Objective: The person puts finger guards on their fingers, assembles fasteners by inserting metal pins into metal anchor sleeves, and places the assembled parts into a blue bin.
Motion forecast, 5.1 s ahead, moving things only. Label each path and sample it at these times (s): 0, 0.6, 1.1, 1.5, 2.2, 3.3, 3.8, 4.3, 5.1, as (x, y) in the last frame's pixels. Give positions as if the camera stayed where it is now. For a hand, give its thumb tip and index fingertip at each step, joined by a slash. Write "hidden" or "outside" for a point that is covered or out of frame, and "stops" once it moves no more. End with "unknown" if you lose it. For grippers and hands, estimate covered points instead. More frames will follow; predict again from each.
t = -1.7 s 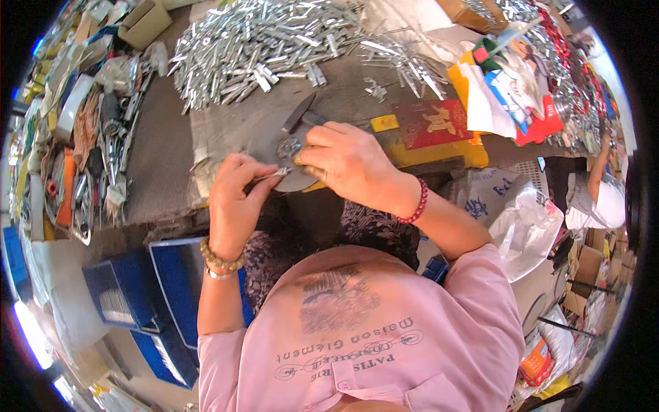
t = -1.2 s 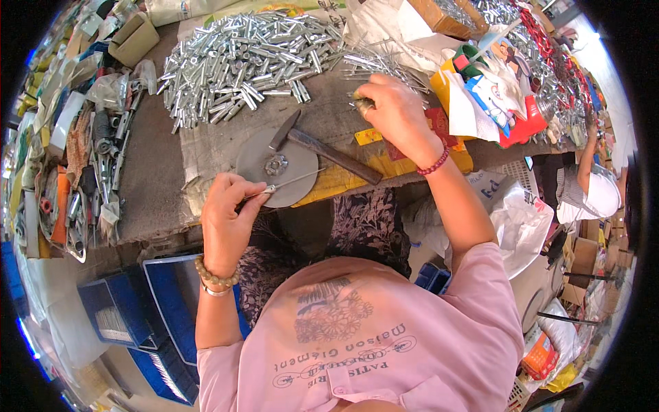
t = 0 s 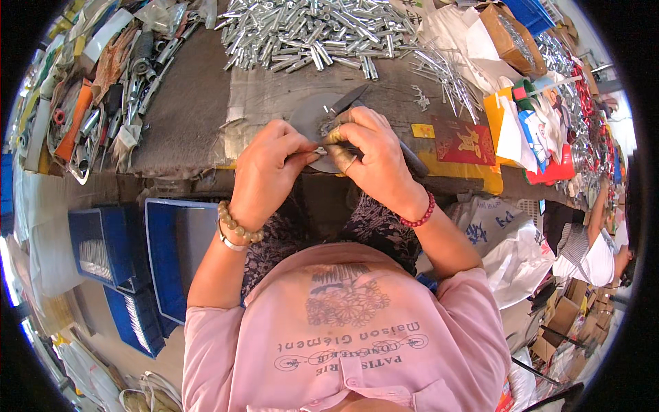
hammer with dark handle: (354, 104) (376, 120) (349, 151) (369, 121) stops
silver anchor sleeve: (317, 151) (318, 151) (315, 152) (317, 153) (300, 160) hidden hidden hidden hidden
thin metal pin: (336, 148) (350, 148) (366, 147) (347, 153) (318, 197) hidden hidden hidden hidden
left hand: (309, 157)/(308, 149) (309, 158)/(306, 148) (308, 157)/(304, 148) (307, 160)/(308, 147) (303, 176)/(286, 146) (195, 202)/(193, 210) (129, 167)/(135, 165) (267, 70)/(274, 56) (288, 145)/(283, 130)
right hand: (335, 151)/(339, 141) (390, 143)/(382, 111) (379, 176)/(357, 150) (382, 155)/(371, 134) (321, 223)/(323, 205) (377, 168)/(376, 140) (350, 182)/(342, 158) (376, 191)/(374, 170) (422, 93)/(425, 94)

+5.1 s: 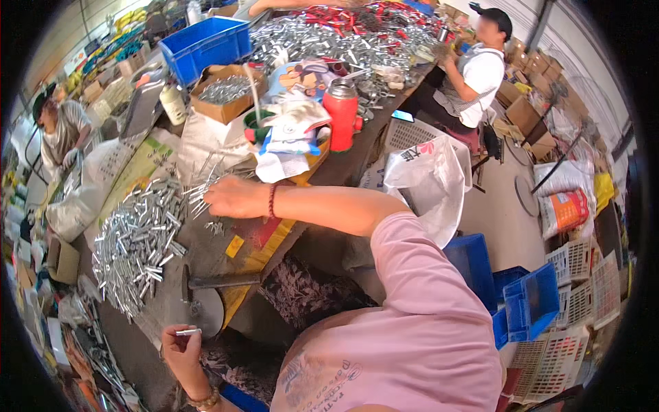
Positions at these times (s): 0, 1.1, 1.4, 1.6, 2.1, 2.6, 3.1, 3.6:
silver anchor sleeve: (187, 332) (202, 324) (202, 326) (203, 328) (206, 325) stops
left hand: (194, 333)/(184, 329) (205, 328)/(197, 323) stops
right hand: (222, 212)/(224, 209) (208, 250)/(198, 246) (223, 306)/(221, 307) (221, 307)/(218, 308) (218, 306)/(215, 308) (199, 297)/(193, 294) (187, 297)/(182, 292) (212, 316)/(204, 309)

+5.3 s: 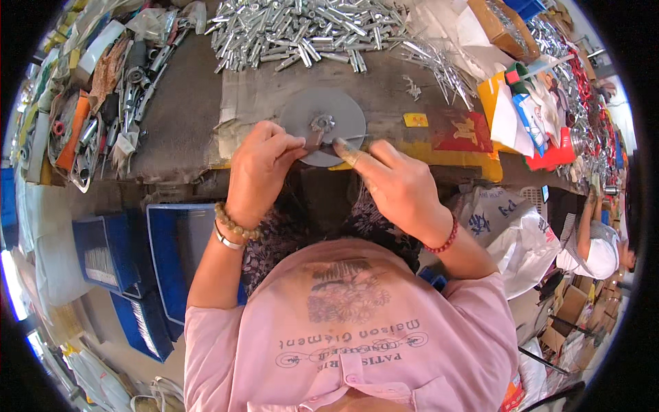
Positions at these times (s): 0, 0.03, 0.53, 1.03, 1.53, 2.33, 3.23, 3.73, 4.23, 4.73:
hammer with dark handle: (332, 148) (332, 149) (360, 124) stops
silver anchor sleeve: (305, 147) (306, 148) (308, 149) (304, 154) (185, 181) hidden hidden hidden hidden hidden
thin metal pin: (353, 138) (354, 139) (332, 154) (321, 189) (215, 205) hidden hidden hidden hidden hidden
silver anchor sleeve: hidden hidden hidden hidden hidden hidden hidden (243, 63) (243, 60) (279, 114)
bunch of thin metal pins: (441, 69) (441, 69) (441, 69) (441, 69) (441, 69) (441, 69) (441, 69) (429, 59) (415, 57) (429, 85)
left hand: (298, 153)/(297, 143) (298, 153)/(297, 143) (300, 154)/(298, 142) (300, 171)/(283, 141) (192, 191)/(178, 181) (191, 212)/(187, 222) (248, 54)/(252, 38) (246, 67)/(246, 50) (248, 65)/(245, 52) (274, 123)/(277, 109)
right hand: (370, 170)/(343, 146) (368, 169)/(342, 145) (357, 164)/(356, 152) (327, 211)/(326, 197) (353, 164)/(346, 134) (365, 160)/(360, 135) (354, 183)/(351, 163) (440, 84)/(445, 70) (406, 56)/(407, 40) (443, 104)/(440, 82)

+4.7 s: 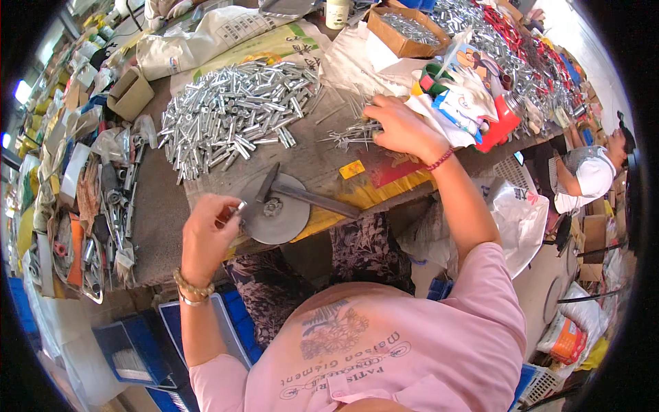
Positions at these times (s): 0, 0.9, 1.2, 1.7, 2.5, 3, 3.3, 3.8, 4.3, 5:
silver anchor sleeve: (238, 208) (259, 218) (261, 218) (260, 220) (261, 220) (262, 219) (261, 218) (261, 219) (262, 219) (262, 225)
bunch of thin metal pins: (358, 126) (359, 135) (365, 126) (369, 121) (377, 117) stops
left hand: (236, 217)/(234, 204) (259, 226)/(255, 216) stops
right hand: (377, 136)/(367, 118) (355, 123)/(351, 112) (359, 134)/(350, 122) (380, 136)/(373, 130) (338, 145)/(335, 137) (337, 156)/(329, 148) (344, 141)/(339, 134) (347, 158)/(340, 149) (389, 134)/(387, 123) (383, 149)/(384, 130)

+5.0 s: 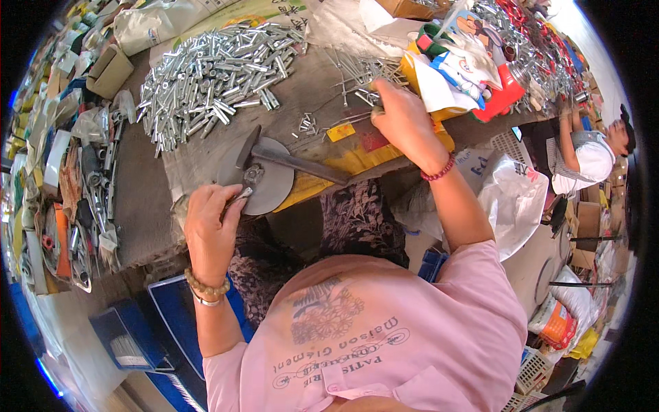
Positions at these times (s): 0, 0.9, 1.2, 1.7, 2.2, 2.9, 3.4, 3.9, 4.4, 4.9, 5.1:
hammer with dark handle: (292, 162) (292, 162) (292, 162) (292, 162) (292, 162) (292, 162) (282, 173) (282, 173) (281, 150) stops
silver anchor sleeve: (244, 193) (248, 195) (250, 195) (251, 195) (252, 194) (253, 193) (252, 192) (251, 196) (247, 201) (236, 210) (178, 239)
thin metal pin: hidden (264, 189) (261, 189) (278, 182) (271, 185) (265, 187) (271, 183) (270, 185) (275, 215) (267, 235) (212, 253)
left hand: (240, 202)/(236, 192) (243, 203)/(240, 192) (244, 203)/(242, 191) (242, 204)/(240, 193) (244, 203)/(242, 193) (247, 202)/(243, 192) (246, 203)/(242, 195) (244, 206)/(240, 198) (241, 210)/(233, 193) (244, 225)/(222, 206) (186, 248)/(172, 238)
right hand: (377, 111)/(378, 91) (291, 188)/(287, 184) (286, 188)/(280, 186) (307, 132)/(304, 127) (270, 188)/(266, 177) (276, 185)/(263, 173) (317, 184)/(279, 167) (305, 187)/(276, 166) (296, 227)/(292, 212) (287, 251)/(273, 230) (295, 204)/(278, 170)

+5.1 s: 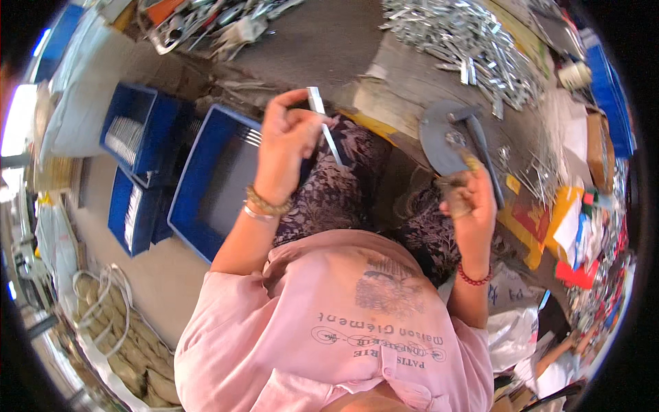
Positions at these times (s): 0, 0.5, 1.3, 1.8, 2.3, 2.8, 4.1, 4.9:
silver anchor sleeve: hidden hidden hidden (429, 63) (428, 119) (428, 140) (427, 147) (428, 149)
thin metal pin: hidden hidden hidden hidden hidden (446, 151) (453, 161) (454, 161)
left hand: (317, 116)/(307, 94) (238, 150)/(238, 153) (215, 69)/(220, 71) (430, 61)/(428, 53) (419, 114)/(418, 106) (417, 140)/(423, 132) (415, 147)/(423, 141) (416, 147)/(422, 141)
right hand: (444, 188)/(459, 154) (455, 189)/(463, 161) (428, 197)/(432, 172) (522, 179)/(527, 172) (530, 174)/(533, 166) (460, 174)/(458, 174) (513, 165)/(514, 163) (496, 170)/(502, 166)

